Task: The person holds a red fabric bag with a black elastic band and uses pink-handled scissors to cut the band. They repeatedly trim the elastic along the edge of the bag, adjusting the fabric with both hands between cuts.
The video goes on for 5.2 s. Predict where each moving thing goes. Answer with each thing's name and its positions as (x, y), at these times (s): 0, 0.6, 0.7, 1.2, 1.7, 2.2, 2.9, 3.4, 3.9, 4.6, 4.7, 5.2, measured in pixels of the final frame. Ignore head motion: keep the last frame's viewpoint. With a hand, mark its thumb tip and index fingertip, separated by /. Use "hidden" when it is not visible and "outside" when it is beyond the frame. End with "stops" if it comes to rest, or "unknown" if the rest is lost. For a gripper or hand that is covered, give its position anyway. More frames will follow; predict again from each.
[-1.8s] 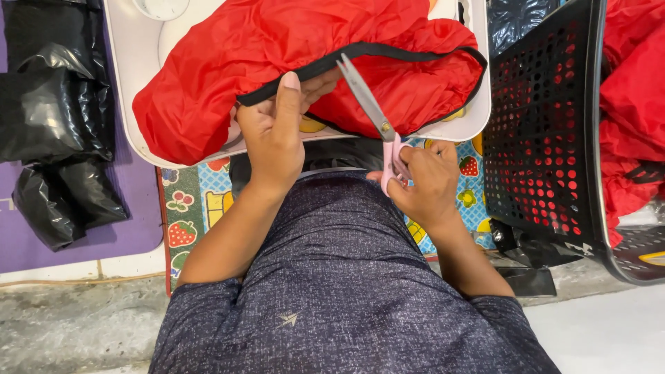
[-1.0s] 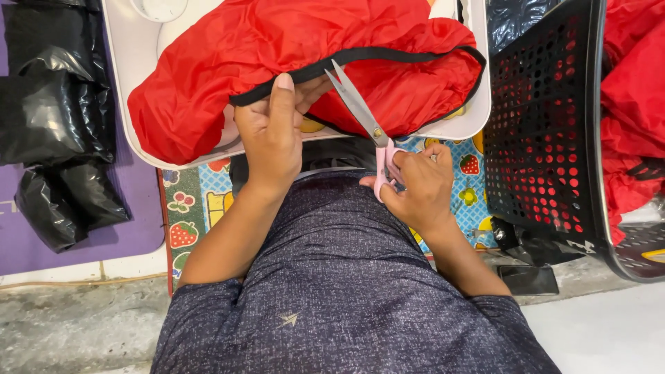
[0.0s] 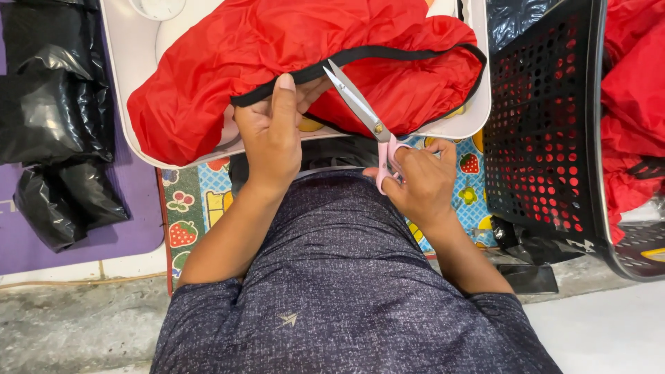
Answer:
red fabric bag with black elastic band: (303, 64) (308, 63) (308, 63) (278, 53) (307, 34) (317, 53) (295, 48) (314, 55) (279, 24) (322, 52) (322, 53) (327, 58)
pink-handled scissors: (379, 129) (376, 129) (376, 129) (515, 96) (447, 163) (422, 156) (420, 178) stops
left hand: (288, 81)/(312, 66) (298, 79)/(307, 56) (301, 76)/(311, 56) (217, 21)/(196, 6) outside (285, 34)/(275, 14) (305, 64)/(284, 42) (271, 79)/(282, 78) (209, 80)/(184, 50) (317, 86)/(311, 75) (317, 86)/(313, 77) (323, 91)/(316, 83)
right hand: (368, 162)/(391, 159) (369, 155)/(394, 154) (374, 152)/(394, 153) (447, 131)/(470, 133) (434, 167)/(443, 176) (418, 167)/(416, 187) (507, 136)/(512, 133) (370, 75)/(374, 89) (430, 65)/(431, 69) (352, 88)/(357, 75) (350, 87)/(354, 77) (346, 87)/(346, 76)

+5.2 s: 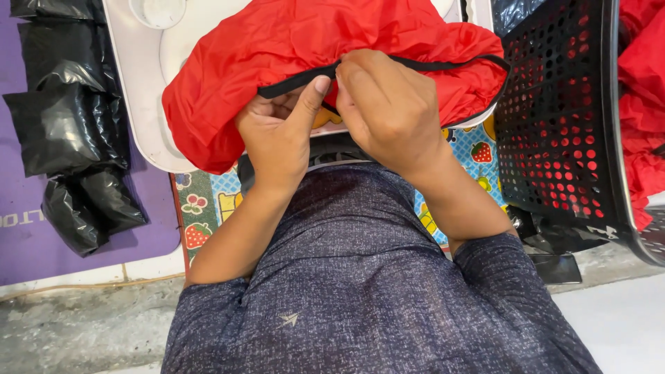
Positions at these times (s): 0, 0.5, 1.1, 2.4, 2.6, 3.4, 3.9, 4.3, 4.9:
red fabric bag with black elastic band: (322, 52) (322, 52) (322, 52) (323, 47) (327, 48) (338, 47) (333, 45) (330, 43) (325, 37)
pink-handled scissors: (424, 169) (424, 169) (424, 169) (424, 169) (424, 169) (424, 169) (454, 157) (463, 157) (533, 127)
left hand: (320, 86)/(314, 79) (311, 82)/(305, 74) (311, 86)/(304, 81) (315, 83)/(308, 79) (324, 83)/(313, 78) (281, 64)/(268, 53) (269, 56)/(257, 46) (264, 53)/(255, 41) (258, 51)/(245, 35)
right hand: (343, 81)/(341, 69) (347, 75)/(349, 63) (337, 79)/(335, 70) (341, 73)/(340, 64) (349, 76)/(351, 73) (487, 162)/(490, 160) (430, 177)/(442, 174) (445, 172)/(444, 168) (491, 155)/(501, 152)

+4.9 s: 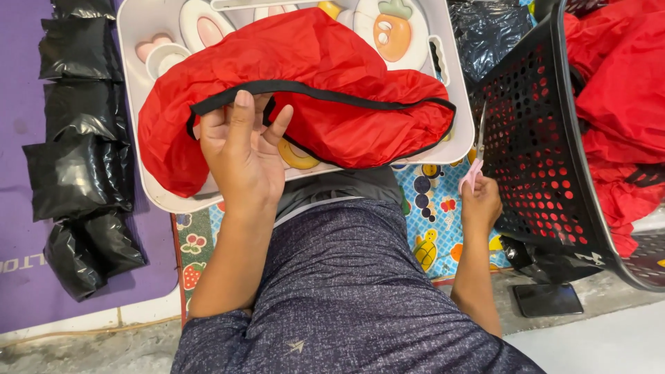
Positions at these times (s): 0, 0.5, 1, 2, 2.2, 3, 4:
red fabric bag with black elastic band: (297, 85) (292, 88) (277, 89) (270, 96) stops
pink-handled scissors: (480, 152) (488, 135) (333, 145) (318, 145) (327, 143) (318, 149) (317, 146)
left hand: (241, 98)/(231, 86) (246, 96)/(228, 82) (257, 111)/(242, 99) (260, 116)/(247, 105) (257, 115)/(246, 103) (262, 119)/(250, 109) (257, 120)/(244, 109)
right hand: (465, 182)/(473, 178) (456, 170)/(482, 166) (365, 179)/(381, 161) (363, 172)/(377, 164) (371, 178)/(385, 165) (360, 179)/(373, 165) (358, 176)/(375, 165)

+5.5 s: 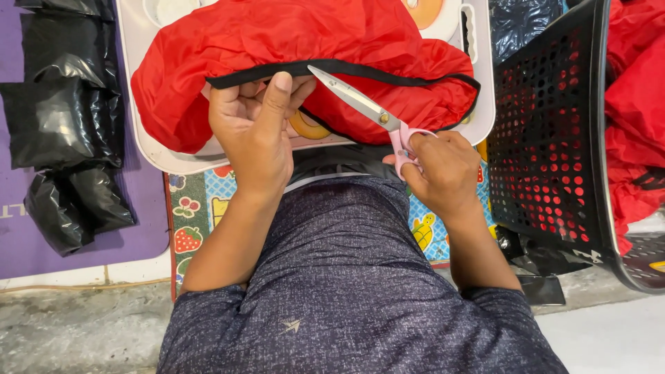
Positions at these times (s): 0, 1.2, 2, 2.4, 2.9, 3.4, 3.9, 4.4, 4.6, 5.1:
red fabric bag with black elastic band: (303, 56) (294, 57) (313, 53) (319, 69) (325, 70) (328, 75) (319, 75) (309, 64) (306, 66) (299, 73)
pink-handled scissors: (384, 118) (537, 112) (457, 169) (458, 170) (459, 173) stops
left hand: (282, 82)/(265, 63) (237, 57)/(209, 37) (271, 58)/(253, 28) (240, 50)/(239, 39) (289, 62)/(274, 53) (238, 69)/(241, 70) (179, 73)/(193, 78) (141, 69)/(155, 66) (142, 68)/(160, 70) (161, 72)/(175, 76)
right hand: (389, 155)/(408, 143) (486, 152)/(504, 143) (446, 187)/(454, 193) (445, 199)/(452, 195) (456, 142)/(479, 131) (381, 94)/(376, 104) (404, 90)/(394, 104) (418, 89)/(407, 104) (410, 95)/(406, 104) (401, 96)/(390, 106)

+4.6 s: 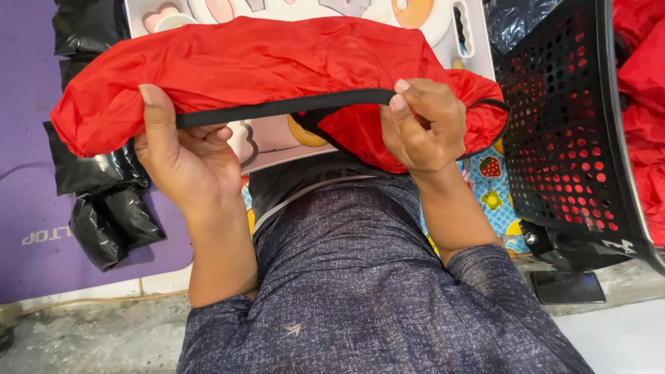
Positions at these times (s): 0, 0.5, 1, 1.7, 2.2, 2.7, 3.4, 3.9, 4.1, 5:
red fabric bag with black elastic band: (286, 77) (280, 84) (281, 79) (283, 78) (245, 57) (208, 41) (299, 47) (216, 51) (260, 66) (298, 82)
left hand: (137, 95)/(156, 95) (154, 96)/(169, 99) (156, 96)/(188, 84) (248, 99)/(238, 89) (88, 91)/(104, 114) (7, 63)/(53, 60) (240, 77)/(266, 88) outside/(120, 84) (184, 13)/(184, 82) (267, 56)/(275, 39)
right hand: (390, 94)/(387, 104) (381, 96)/(372, 107) (367, 97)/(370, 109) (307, 116)/(306, 105) (355, 72)/(348, 70) (332, 60)/(340, 58) (363, 80)/(356, 75) (385, 63)/(387, 53) (403, 57)/(412, 46) (363, 85)/(365, 77)

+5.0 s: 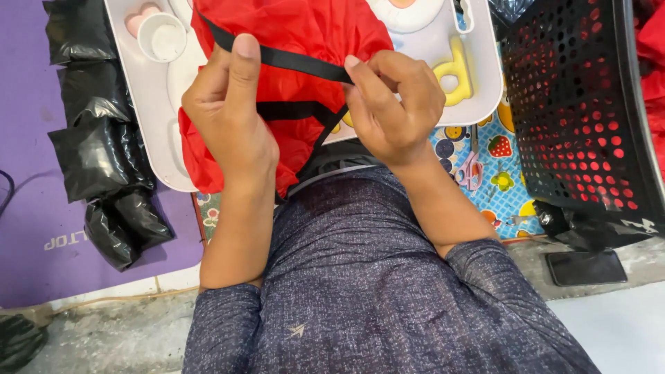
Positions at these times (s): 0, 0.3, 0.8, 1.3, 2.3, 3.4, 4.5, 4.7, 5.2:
red fabric bag with black elastic band: (283, 73) (285, 74) (281, 70) (271, 70) (263, 62) (209, 59) (207, 61) (211, 62) (212, 56)
left hand: (246, 46)/(255, 28) (258, 62)/(252, 37) (281, 81)/(292, 82) (297, 89)/(273, 63) (216, 23)/(214, 18) (310, 77)/(276, 40) (319, 83)/(305, 61) (305, 75)/(300, 72) (259, 63)/(266, 67)
right hand: (354, 72)/(354, 63) (377, 65)/(374, 63) (374, 79)/(375, 87) (344, 85)/(349, 75) (409, 73)/(405, 60) (358, 93)/(363, 88) (343, 99)/(360, 75) (353, 93)/(356, 97) (355, 72)/(356, 84)

